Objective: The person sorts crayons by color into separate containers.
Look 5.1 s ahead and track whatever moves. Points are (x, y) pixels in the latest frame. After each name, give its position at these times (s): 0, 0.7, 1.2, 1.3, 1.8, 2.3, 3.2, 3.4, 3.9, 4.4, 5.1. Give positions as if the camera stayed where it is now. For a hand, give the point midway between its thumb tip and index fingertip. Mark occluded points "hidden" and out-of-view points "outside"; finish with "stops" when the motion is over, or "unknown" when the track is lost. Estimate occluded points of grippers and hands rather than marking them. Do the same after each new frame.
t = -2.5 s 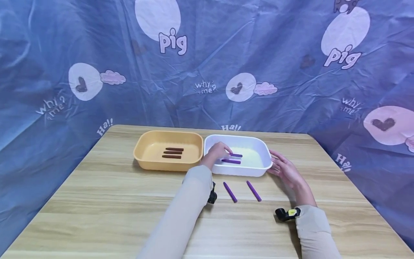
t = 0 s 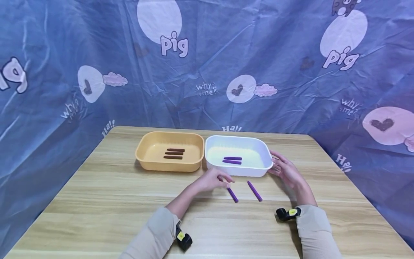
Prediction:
purple crayon: (232, 193) (231, 194) (232, 194) (233, 194) (234, 188) (236, 184) (238, 163) (239, 156) (240, 149) (234, 151) (235, 154)
left hand: (236, 186) (232, 192) (233, 195) (233, 194) (234, 189) (236, 185) (237, 164) (238, 157) (240, 149) (234, 151) (236, 155)

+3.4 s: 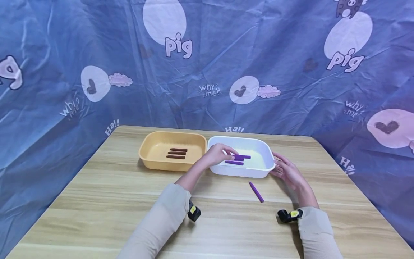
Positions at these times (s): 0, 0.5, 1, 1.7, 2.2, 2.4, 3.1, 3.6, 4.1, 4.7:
left hand: (240, 157) (242, 150) (237, 151) (238, 155) (237, 155) (239, 153) (254, 168) (262, 187) (260, 191) (262, 192)

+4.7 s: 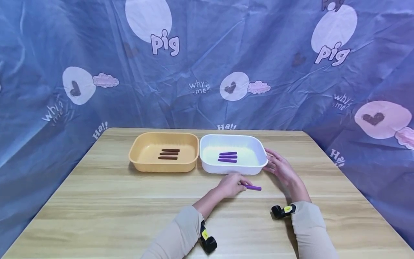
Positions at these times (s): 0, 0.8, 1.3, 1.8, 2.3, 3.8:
purple crayon: (252, 187) (252, 185) (254, 184) (251, 175) (238, 151) (227, 149)
left hand: (254, 189) (253, 186) (255, 185) (251, 175) (238, 152) (228, 150)

